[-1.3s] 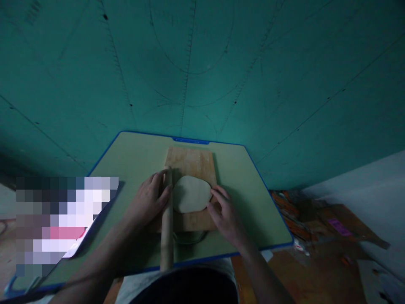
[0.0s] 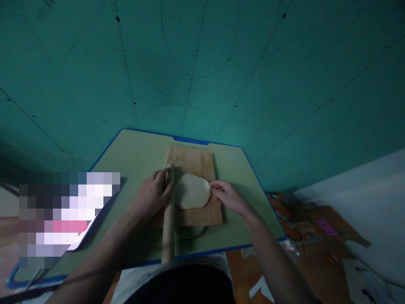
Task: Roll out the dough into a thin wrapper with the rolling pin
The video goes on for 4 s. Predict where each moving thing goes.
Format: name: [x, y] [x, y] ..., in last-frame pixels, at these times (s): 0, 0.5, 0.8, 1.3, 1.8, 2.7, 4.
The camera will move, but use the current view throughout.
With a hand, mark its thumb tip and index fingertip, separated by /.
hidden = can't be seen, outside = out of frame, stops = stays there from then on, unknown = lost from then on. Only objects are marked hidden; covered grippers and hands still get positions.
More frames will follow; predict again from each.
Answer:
left hand: [172, 182]/[171, 170] [173, 182]/[171, 169] [172, 182]/[170, 170] [173, 182]/[170, 170] [172, 181]/[170, 169] [172, 181]/[170, 170] [179, 189]/[175, 194]
right hand: [211, 190]/[206, 188] [209, 189]/[209, 185] [205, 186]/[209, 182] [211, 192]/[210, 191] [214, 200]/[207, 195] [204, 184]/[206, 189] [207, 214]/[204, 197]

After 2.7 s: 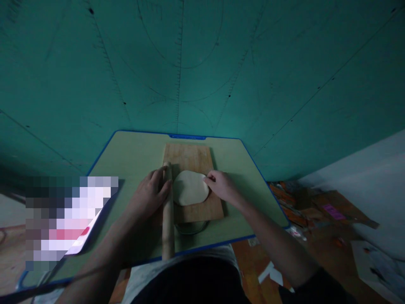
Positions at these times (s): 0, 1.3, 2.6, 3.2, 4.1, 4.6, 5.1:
wooden rolling pin: [168, 208] [171, 211] [187, 180] [187, 193] [190, 198] [189, 196] [187, 188]
left hand: [169, 180]/[168, 168] [176, 187]/[174, 192] [179, 174]/[176, 168] [177, 208]/[172, 182] [182, 223]/[176, 194] [182, 217]/[176, 193] [180, 198]/[173, 179]
right hand: [203, 179]/[206, 185] [207, 209]/[203, 193] [204, 164]/[203, 160] [207, 187]/[203, 172] [209, 195]/[202, 178] [207, 194]/[202, 177] [202, 180]/[199, 167]

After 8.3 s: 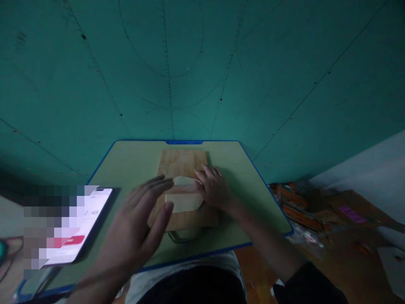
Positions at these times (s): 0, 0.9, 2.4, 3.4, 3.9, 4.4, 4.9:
wooden rolling pin: [182, 189] [184, 180] [186, 189] [185, 181] [185, 199] [184, 188] [183, 183]
right hand: [194, 182]/[195, 172] [194, 165]/[196, 161] [198, 181]/[196, 179] [200, 168]/[200, 161] [196, 203]/[197, 183] [191, 185]/[194, 171] [189, 179]/[192, 166]

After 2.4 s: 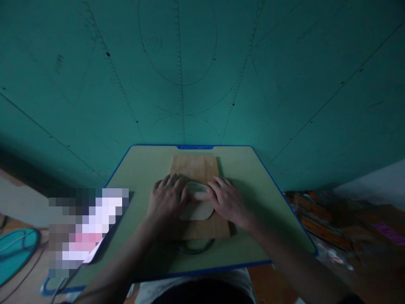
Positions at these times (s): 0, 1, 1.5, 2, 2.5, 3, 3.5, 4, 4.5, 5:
wooden rolling pin: [196, 196] [195, 187] [195, 207] [194, 195] [193, 189] [192, 211] [193, 200] [193, 196] [192, 203] [189, 188]
left hand: [186, 188]/[187, 184] [186, 174]/[184, 173] [186, 217]/[182, 195] [189, 194]/[184, 181] [189, 187]/[185, 176] [182, 231]/[175, 203] [183, 206]/[178, 188] [189, 201]/[179, 182] [194, 222]/[181, 195] [170, 206]/[169, 186]
right hand: [208, 189]/[207, 186] [210, 175]/[210, 167] [206, 212]/[207, 191] [201, 192]/[204, 178] [199, 186]/[203, 172] [198, 232]/[202, 204] [197, 200]/[200, 182] [195, 195]/[200, 175] [193, 210]/[199, 186] [175, 196]/[175, 178]

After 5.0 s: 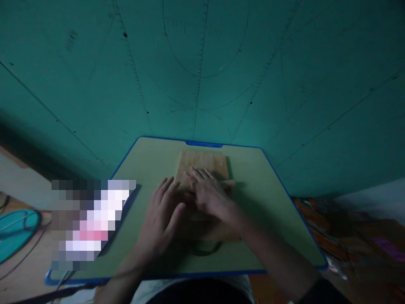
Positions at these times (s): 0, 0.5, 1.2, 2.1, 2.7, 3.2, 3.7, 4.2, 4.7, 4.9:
wooden rolling pin: [199, 186] [194, 199] [194, 204] [196, 202] [200, 203] [198, 205] [201, 206] [200, 192] [201, 201] [201, 200]
left hand: [180, 204]/[179, 182] [163, 198]/[167, 186] [161, 198]/[167, 186] [171, 200]/[175, 196] [173, 200]/[175, 200] [169, 200]/[168, 201] [176, 204]/[171, 202] [168, 188]/[172, 188] [171, 194]/[167, 207] [169, 194]/[167, 204]
right hand: [183, 193]/[184, 174] [182, 220]/[184, 188] [182, 231]/[182, 198] [180, 233]/[181, 201] [220, 208]/[218, 192] [225, 205]/[221, 198] [236, 195]/[233, 203] [229, 183]/[229, 192] [228, 197]/[232, 202] [228, 197]/[233, 203]

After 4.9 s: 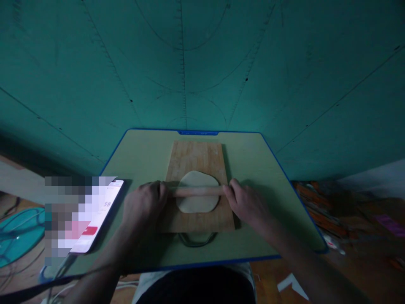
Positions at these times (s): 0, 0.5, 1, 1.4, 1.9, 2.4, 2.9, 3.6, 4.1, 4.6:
left hand: [161, 188]/[161, 198] [163, 185]/[161, 188] [166, 183]/[164, 188] [166, 184]/[164, 188] [162, 184]/[163, 186] [165, 182]/[166, 185] [186, 187]/[168, 187] [184, 190]/[164, 185] unknown
right hand: [223, 187]/[229, 192] [223, 184]/[229, 192] [220, 186]/[229, 192] [221, 187]/[229, 190] [219, 180]/[230, 192] [214, 188]/[229, 194] [213, 189]/[230, 197] [214, 191]/[230, 193] stops

